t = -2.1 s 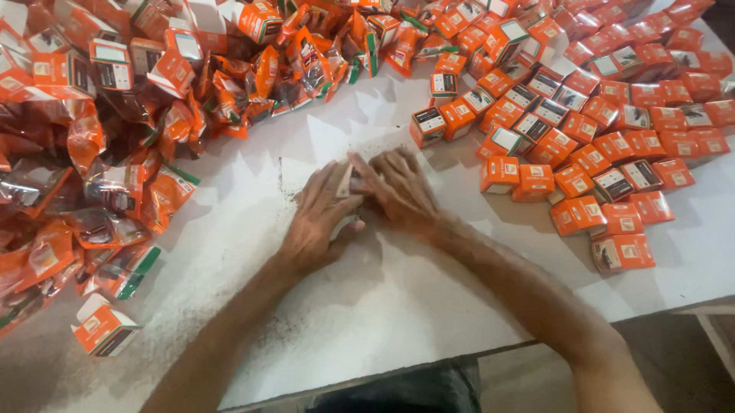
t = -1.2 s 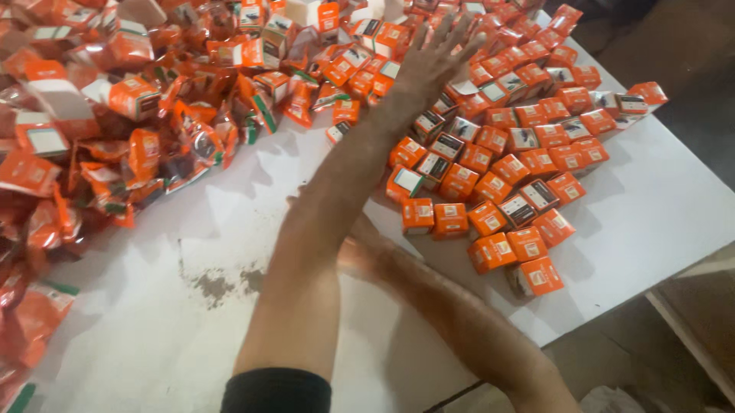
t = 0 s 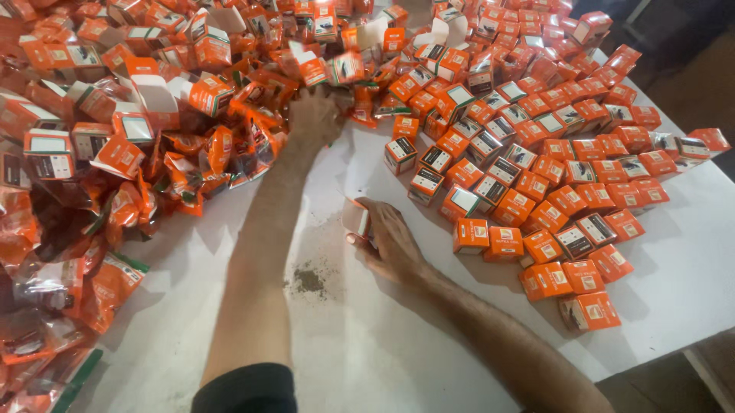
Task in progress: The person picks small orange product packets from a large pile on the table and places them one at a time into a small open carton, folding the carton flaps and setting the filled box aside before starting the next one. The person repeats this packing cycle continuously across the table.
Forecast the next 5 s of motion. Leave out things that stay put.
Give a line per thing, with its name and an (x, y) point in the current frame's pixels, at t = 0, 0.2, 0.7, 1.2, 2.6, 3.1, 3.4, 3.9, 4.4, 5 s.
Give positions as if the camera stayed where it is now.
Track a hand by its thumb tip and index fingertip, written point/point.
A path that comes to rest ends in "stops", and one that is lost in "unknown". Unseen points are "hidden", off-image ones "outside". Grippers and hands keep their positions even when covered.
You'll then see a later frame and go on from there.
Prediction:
small orange carton: (361, 219) (356, 220) (347, 233) (348, 237) (329, 276) (337, 286) (334, 281) (319, 285) (314, 288) (328, 287)
orange plastic packet: hidden hidden hidden hidden (228, 241) (306, 299) (333, 291) (322, 286) (315, 288) hidden
small orange carton: hidden (310, 154) (247, 232) stops
small orange carton: hidden hidden hidden (354, 28) (290, 178) stops
left hand: (353, 119)/(336, 90) (322, 163)/(312, 141) (366, 41)/outside (374, 45)/(350, 31) (259, 271)/(244, 254) (307, 309)/(292, 304) (337, 316)/(325, 293) (319, 281)/(314, 265) (296, 286)/(315, 276) (321, 310)/(322, 284)
right hand: (352, 239)/(359, 199) (349, 241)/(357, 200) (342, 250)/(347, 210) (359, 257)/(350, 217) (327, 298)/(326, 251) (331, 310)/(332, 283) (336, 310)/(330, 280) (334, 312)/(331, 270) (336, 307)/(325, 277) (346, 301)/(349, 266)

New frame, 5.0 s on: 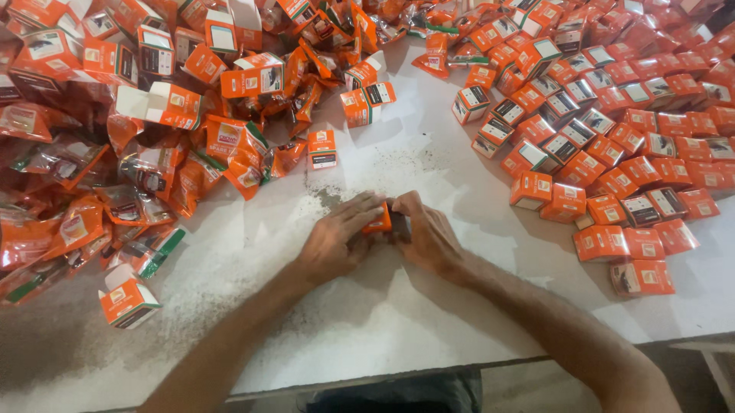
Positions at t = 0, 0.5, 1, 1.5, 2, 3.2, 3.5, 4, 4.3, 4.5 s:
small orange carton: (381, 218) (387, 221) (467, 120) stops
small orange carton: (322, 149) (322, 149) (383, 170) (383, 203) (395, 211) (380, 208) (380, 206) (381, 208) (389, 214) (390, 213)
orange plastic packet: (286, 158) (286, 158) (286, 158) (307, 163) (368, 215) (381, 210) (378, 209) (381, 212) hidden hidden
left hand: (371, 239)/(377, 214) (383, 252)/(379, 230) (375, 209)/(388, 183) (318, 181)/(310, 163) (358, 226)/(356, 206) (377, 200)/(367, 200) (377, 212)/(371, 201) (379, 207)/(375, 195) (385, 230)/(386, 210) (384, 227)/(385, 210)
right hand: (392, 238)/(402, 204) (382, 239)/(384, 196) (390, 210)/(399, 163) (386, 224)/(387, 191) (384, 233)/(389, 207) (384, 231)/(399, 190) (391, 234)/(385, 199) (390, 233)/(390, 210) (396, 227)/(407, 197) (394, 226)/(407, 197)

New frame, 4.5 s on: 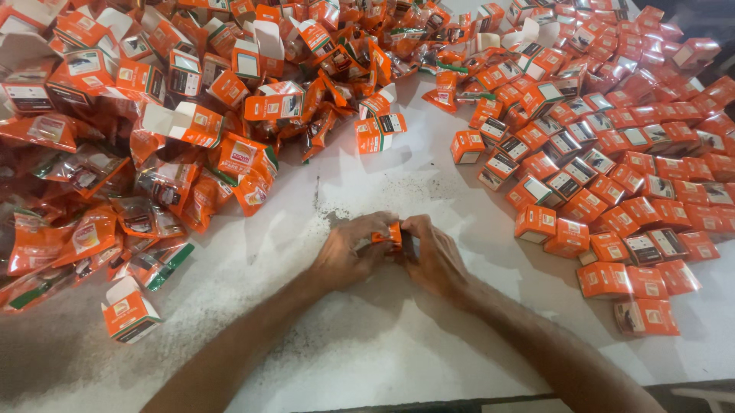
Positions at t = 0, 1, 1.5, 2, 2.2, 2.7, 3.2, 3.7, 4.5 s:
small orange carton: (393, 239) (461, 133) stops
small orange carton: (379, 132) (379, 132) (411, 205) (289, 138) (279, 179) (289, 208) (345, 148) (353, 117) (412, 209)
small orange carton: (273, 107) (273, 107) (273, 107) (290, 104) (289, 110) (289, 110) (289, 110) (292, 114) (328, 161)
orange plastic packet: (318, 134) (318, 134) (318, 134) (317, 153) (370, 164) (344, 264) (331, 199) (347, 157) (394, 237)
left hand: (386, 252)/(388, 235) (375, 163)/(366, 117) (402, 208)/(406, 194) (339, 165)/(329, 129) (367, 195)/(374, 164) (337, 242)/(334, 229) (340, 207)/(332, 185) (367, 156)/(326, 95) (408, 218)/(402, 220)
right hand: (395, 251)/(410, 224) (393, 237)/(393, 199) (395, 228)/(419, 180) (381, 243)/(391, 192) (375, 248)/(394, 188) (410, 240)/(408, 186) (376, 263)/(383, 199) (383, 248)/(394, 190) (405, 231)/(426, 179)

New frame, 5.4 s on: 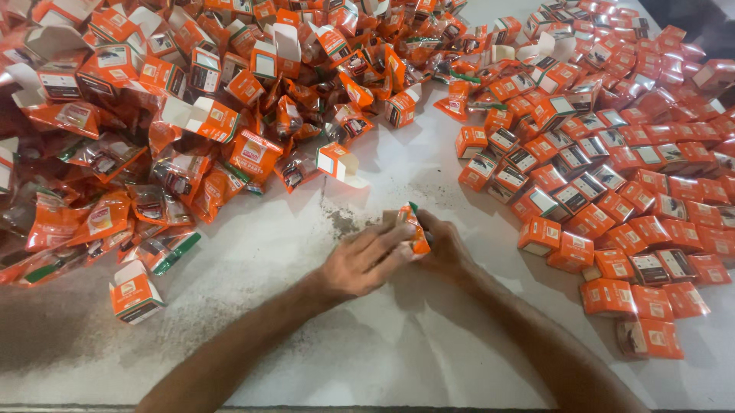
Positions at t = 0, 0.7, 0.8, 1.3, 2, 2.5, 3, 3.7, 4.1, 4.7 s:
small orange carton: (413, 233) (401, 227) (402, 227) (402, 227) (399, 232) (402, 233) (404, 233) (481, 183) stops
small orange carton: (338, 163) (338, 163) (338, 163) (338, 163) (338, 163) (338, 163) (338, 163) (338, 163) (338, 163) (377, 164)
orange plastic packet: (412, 229) (396, 229) (396, 228) (397, 228) hidden hidden hidden hidden hidden hidden
left hand: (389, 250)/(402, 242) (399, 227)/(398, 216) (395, 223)/(388, 202) (393, 223)/(388, 218) (391, 223)/(397, 213) (391, 242)/(400, 231) (393, 250)/(400, 240) (354, 205)/(345, 169) (360, 194)/(342, 145) (388, 175)/(385, 146)
right hand: (398, 252)/(403, 223) (398, 245)/(405, 223) (400, 248)/(405, 222) (403, 252)/(402, 212) (398, 251)/(402, 234) (402, 244)/(421, 220) (405, 254)/(406, 210) (431, 224)/(514, 180) (400, 245)/(415, 194) (396, 244)/(410, 197)

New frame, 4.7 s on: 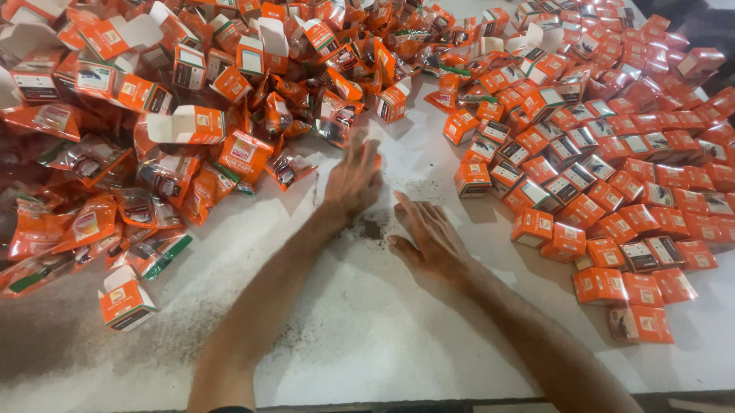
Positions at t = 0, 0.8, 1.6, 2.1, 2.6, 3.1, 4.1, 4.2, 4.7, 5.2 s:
small orange carton: (367, 161) (412, 216) (414, 218) (414, 218) (410, 211) (391, 217) (393, 226) (397, 226) (391, 220) (391, 221)
orange plastic packet: (291, 170) (291, 170) (291, 170) (291, 170) (291, 170) (318, 187) (391, 235) (394, 232) (392, 225) (395, 223)
left hand: (380, 170)/(376, 141) (398, 213)/(401, 199) (398, 213)/(403, 202) (400, 214)/(403, 207) (363, 181)/(353, 168) (338, 210)/(331, 194) (390, 250)/(389, 222) (398, 242)/(391, 223) (380, 249)/(391, 217) (377, 219)/(362, 187)
right hand: (390, 240)/(402, 192) (401, 234)/(415, 187) (399, 238)/(411, 192) (400, 239)/(410, 190) (399, 231)/(409, 198) (395, 241)/(416, 187) (401, 252)/(399, 211) (404, 254)/(401, 212) (392, 248)/(398, 207) (392, 248)/(402, 202)

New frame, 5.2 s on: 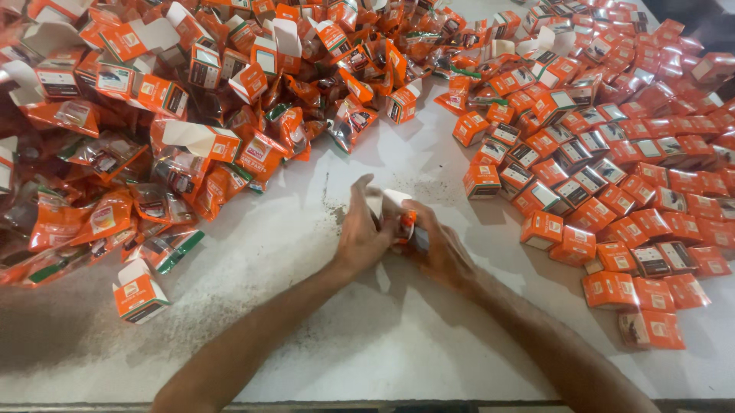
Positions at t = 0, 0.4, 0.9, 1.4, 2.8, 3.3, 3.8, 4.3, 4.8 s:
small orange carton: (400, 221) (395, 221) (391, 223) (399, 230) (460, 142) stops
small orange carton: (248, 83) (248, 83) (248, 83) (248, 83) hidden (418, 215) (397, 217) stops
orange plastic packet: (350, 123) (350, 123) (350, 123) (350, 123) (350, 123) (349, 116) (361, 205) (403, 227) (396, 222)
left hand: (385, 220)/(372, 188) (388, 219)/(391, 211) (380, 221)/(394, 214) (386, 230)/(399, 208) (341, 98)/(330, 75) (369, 134)/(358, 101) (361, 222)/(356, 204) (396, 242)/(403, 212) (390, 212)/(398, 202)
right hand: (400, 249)/(411, 203) (400, 250)/(401, 211) (396, 246)/(400, 221) (400, 245)/(406, 218) (406, 226)/(435, 171) (402, 234)/(418, 196) (399, 245)/(400, 216) (403, 241)/(394, 213) (411, 241)/(401, 211)

